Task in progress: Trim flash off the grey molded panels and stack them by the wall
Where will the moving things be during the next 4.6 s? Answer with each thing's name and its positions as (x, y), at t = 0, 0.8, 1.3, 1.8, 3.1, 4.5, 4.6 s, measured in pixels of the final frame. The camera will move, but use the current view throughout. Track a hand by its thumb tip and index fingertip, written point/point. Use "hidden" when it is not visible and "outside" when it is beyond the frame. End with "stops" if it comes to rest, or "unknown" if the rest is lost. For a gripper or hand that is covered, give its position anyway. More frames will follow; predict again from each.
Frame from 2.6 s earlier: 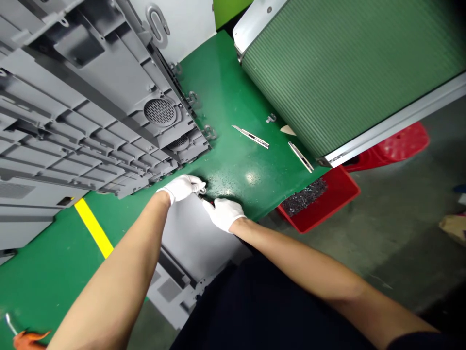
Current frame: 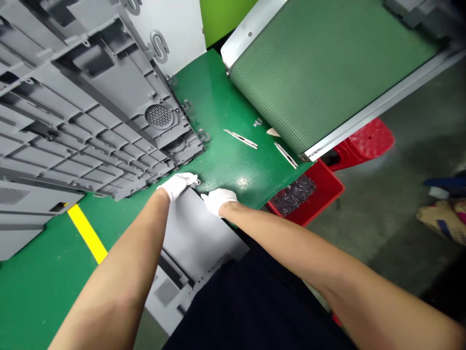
grey molded panel: (191, 248) (195, 233) (175, 259) (119, 329) (128, 349) stops
side-cutting pliers: (202, 193) (251, 191) (247, 190) stops
silver utility knife: (242, 139) (242, 139) (237, 138) hidden outside outside outside
left hand: (202, 179)/(200, 185) (194, 177)/(184, 185) unknown
right hand: (202, 196)/(211, 204) (251, 191)/(258, 199) (243, 138)/(242, 139) unknown

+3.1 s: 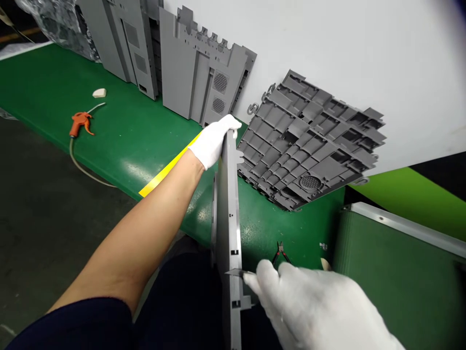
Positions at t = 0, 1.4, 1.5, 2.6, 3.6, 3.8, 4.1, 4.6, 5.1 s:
grey molded panel: (227, 233) (228, 233) (229, 234) (226, 223) (227, 226) stops
silver utility knife: (244, 275) (248, 292) (248, 294) (236, 145) (238, 146) (238, 146) (237, 149) stops

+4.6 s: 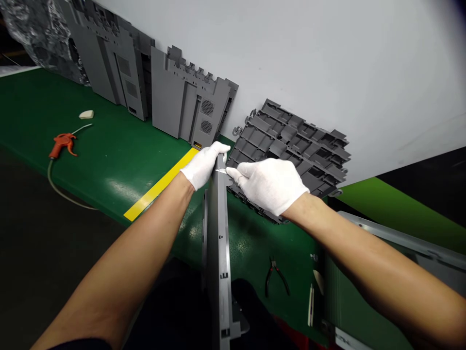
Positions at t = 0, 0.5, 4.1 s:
silver utility knife: (226, 172) (227, 172) (254, 255)
left hand: (229, 147)/(221, 160) (230, 147)/(222, 159) (216, 140)/(213, 143)
right hand: (228, 171)/(246, 180) (231, 172)/(246, 179) (266, 248)/(255, 272)

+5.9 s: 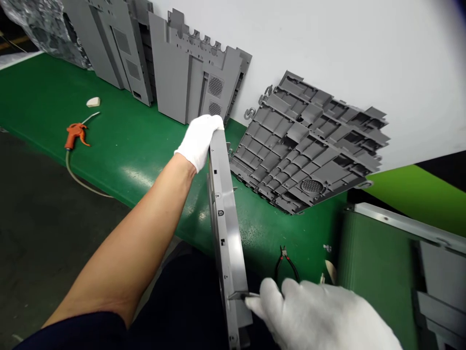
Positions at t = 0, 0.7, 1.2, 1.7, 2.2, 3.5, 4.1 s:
grey molded panel: (226, 233) (229, 234) (225, 229) (225, 236) (214, 218) (216, 223) (216, 223)
silver utility knife: hidden hidden (244, 277) (250, 224) (218, 144) (214, 138) (214, 141)
left hand: (223, 124)/(218, 131) (224, 124)/(220, 130) (222, 125)/(220, 131) (220, 125)/(217, 133) (209, 96)/(204, 127) (211, 112)/(205, 127) (211, 113)/(205, 127)

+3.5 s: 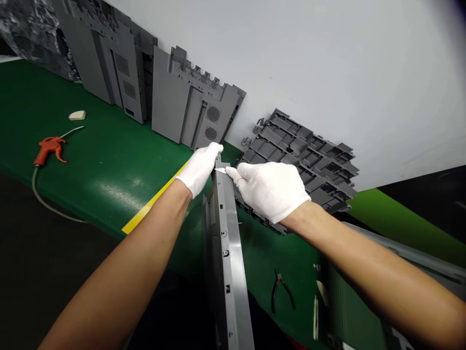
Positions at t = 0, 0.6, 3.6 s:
grey molded panel: (228, 258) (228, 258) (144, 139)
silver utility knife: (226, 171) (227, 174) (200, 178)
left hand: (222, 146)/(216, 159) (222, 146)/(216, 158) (91, 103)/(110, 105)
right hand: (228, 171)/(247, 181) (230, 174)/(250, 185) (200, 165)/(204, 169)

